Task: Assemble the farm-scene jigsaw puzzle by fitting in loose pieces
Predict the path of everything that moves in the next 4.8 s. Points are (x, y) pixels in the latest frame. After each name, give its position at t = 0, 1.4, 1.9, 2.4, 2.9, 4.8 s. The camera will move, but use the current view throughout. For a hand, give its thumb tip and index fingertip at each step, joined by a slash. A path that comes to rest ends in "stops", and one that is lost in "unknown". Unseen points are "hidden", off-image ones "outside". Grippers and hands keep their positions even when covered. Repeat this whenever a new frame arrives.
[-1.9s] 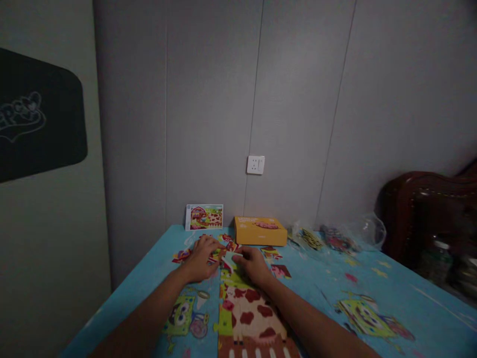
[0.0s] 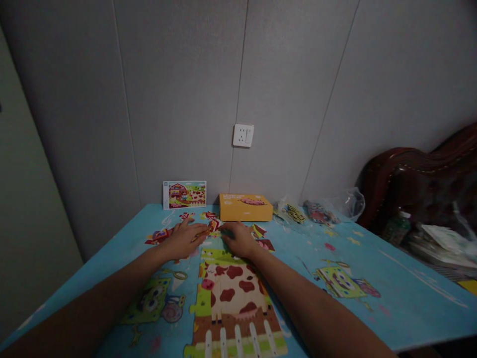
red, white and orange puzzle piece: (215, 228) (214, 229) (223, 225) (235, 227) stops
left hand: (206, 236)/(211, 229) (207, 233)/(213, 220) (211, 237)/(210, 224) (202, 234)/(205, 232) (194, 233)/(200, 228) (114, 196)/(122, 210)
right hand: (225, 237)/(220, 229) (224, 232)/(223, 228) (233, 224)/(229, 221) (245, 224)/(242, 221) (241, 228)/(239, 222) (241, 229)/(238, 223)

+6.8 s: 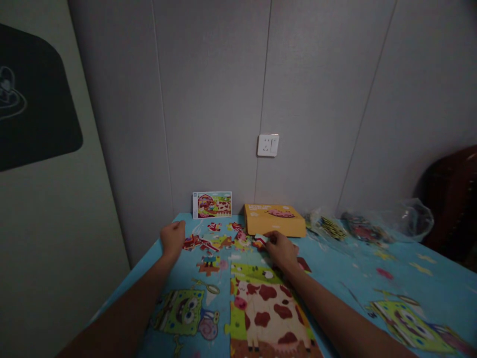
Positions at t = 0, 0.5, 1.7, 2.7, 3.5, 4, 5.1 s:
puzzle piece with blue overalls and brown ground: (209, 265) (211, 265) (213, 316) (214, 330) (213, 335) (214, 328) (214, 328)
left hand: (184, 222)/(183, 233) (215, 261)/(201, 255) (218, 303)/(212, 294) (219, 325)/(203, 317) (217, 323)/(201, 305) (221, 252)/(211, 261) (208, 244)/(206, 240)

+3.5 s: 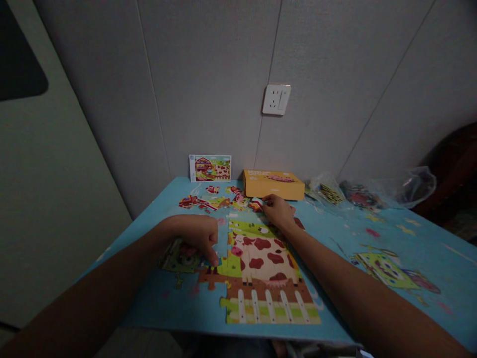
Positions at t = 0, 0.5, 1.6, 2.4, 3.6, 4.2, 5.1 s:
red, white and orange puzzle piece: (256, 205) (255, 204) (255, 204) (257, 198) (254, 200) (249, 202) (234, 222)
puzzle piece with farmer's head: hidden hidden hidden (202, 195) (201, 201) (201, 189) (213, 244)
left hand: (215, 266)/(199, 252) (219, 210)/(209, 218) (206, 204)/(204, 201) (204, 190)/(202, 191) (207, 202)/(202, 198) (206, 191)/(202, 188) (220, 240)/(213, 242)
right hand: (264, 206)/(264, 201) (265, 204)/(262, 198) (264, 205)/(260, 198) (264, 200)/(261, 196) (263, 202)/(259, 200) (257, 205)/(255, 205) (237, 227)/(240, 235)

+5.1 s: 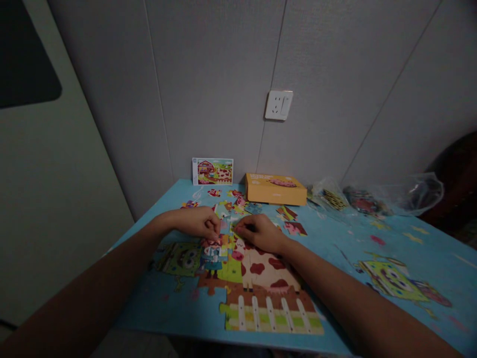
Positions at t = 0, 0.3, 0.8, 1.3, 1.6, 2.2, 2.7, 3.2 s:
red, white and orange puzzle piece: (236, 226) (234, 225) (234, 226) (232, 222) (233, 220) (245, 214) (246, 213) (240, 208)
left hand: (221, 244)/(214, 245) (220, 251)/(216, 243) (226, 262)/(220, 247) (225, 264)/(213, 244) (226, 260)/(212, 243) (225, 258)/(213, 241) (232, 247)/(214, 238) (230, 225)/(211, 224)
right hand: (238, 231)/(241, 239) (238, 232)/(240, 238) (239, 231)/(240, 239) (238, 228)/(238, 233) (239, 227)/(239, 232) (251, 218)/(248, 222) (253, 215)/(250, 218) (247, 212)/(244, 210)

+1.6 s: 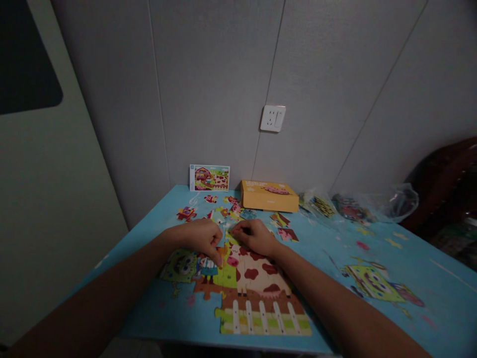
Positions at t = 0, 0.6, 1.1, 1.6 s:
red, white and orange puzzle piece: (229, 227) (240, 221) (241, 219) (235, 215)
left hand: (221, 266)/(208, 249) (221, 264)/(209, 247) (228, 252)/(210, 244) (225, 231)/(207, 230)
right hand: (234, 233)/(234, 238) (245, 225)/(243, 228) (247, 222)/(245, 225) (243, 219)/(239, 217)

